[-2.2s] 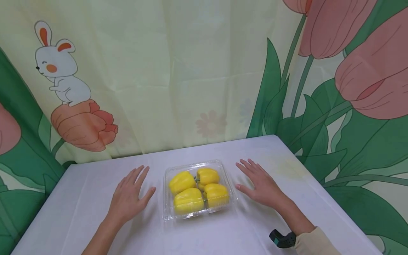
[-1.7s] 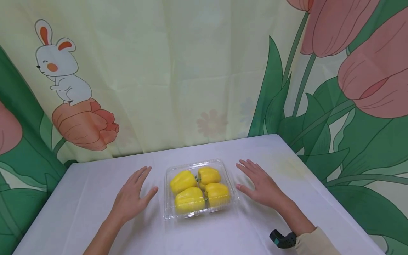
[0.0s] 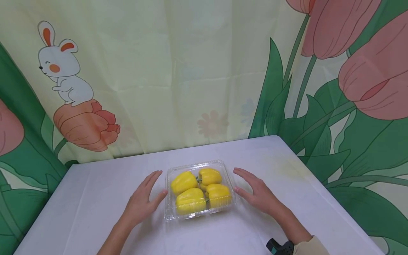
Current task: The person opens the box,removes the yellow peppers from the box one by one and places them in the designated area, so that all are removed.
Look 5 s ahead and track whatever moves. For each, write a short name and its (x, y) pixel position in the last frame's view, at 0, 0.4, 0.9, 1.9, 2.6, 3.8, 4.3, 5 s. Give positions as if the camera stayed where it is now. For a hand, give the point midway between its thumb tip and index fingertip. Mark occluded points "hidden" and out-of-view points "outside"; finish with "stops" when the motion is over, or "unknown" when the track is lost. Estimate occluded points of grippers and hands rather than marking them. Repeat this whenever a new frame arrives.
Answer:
right hand: (235, 181) (236, 183) (238, 186) (234, 189) (234, 189) (234, 191) (233, 195) (234, 195)

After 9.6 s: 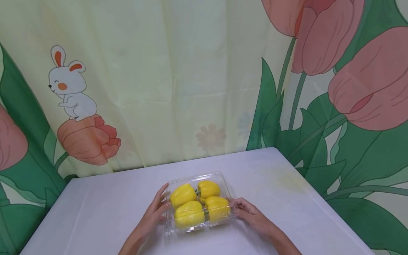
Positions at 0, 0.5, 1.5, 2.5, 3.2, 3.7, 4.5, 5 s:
left hand: (171, 192) (169, 193) (168, 201) (166, 206) (169, 217) (171, 215) (171, 218) (171, 220)
right hand: (234, 210) (237, 204) (233, 191) (225, 195) stops

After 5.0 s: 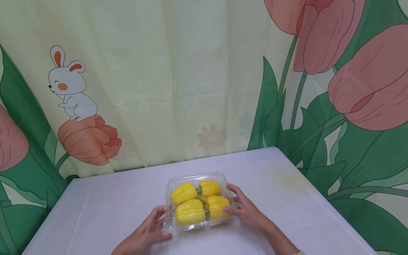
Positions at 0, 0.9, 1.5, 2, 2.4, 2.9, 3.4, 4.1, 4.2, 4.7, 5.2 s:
left hand: (172, 220) (172, 227) (175, 216) (176, 217) (177, 225) (177, 226) (177, 224) (176, 213) (176, 212) (174, 209) (173, 205)

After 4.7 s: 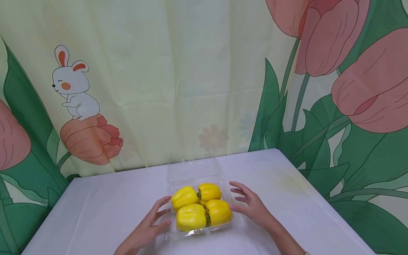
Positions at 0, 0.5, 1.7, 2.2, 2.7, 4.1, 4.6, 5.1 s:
left hand: (174, 209) (173, 205) (169, 200) stops
right hand: (231, 193) (230, 193) (224, 191) (223, 190) (220, 188) (214, 188) stops

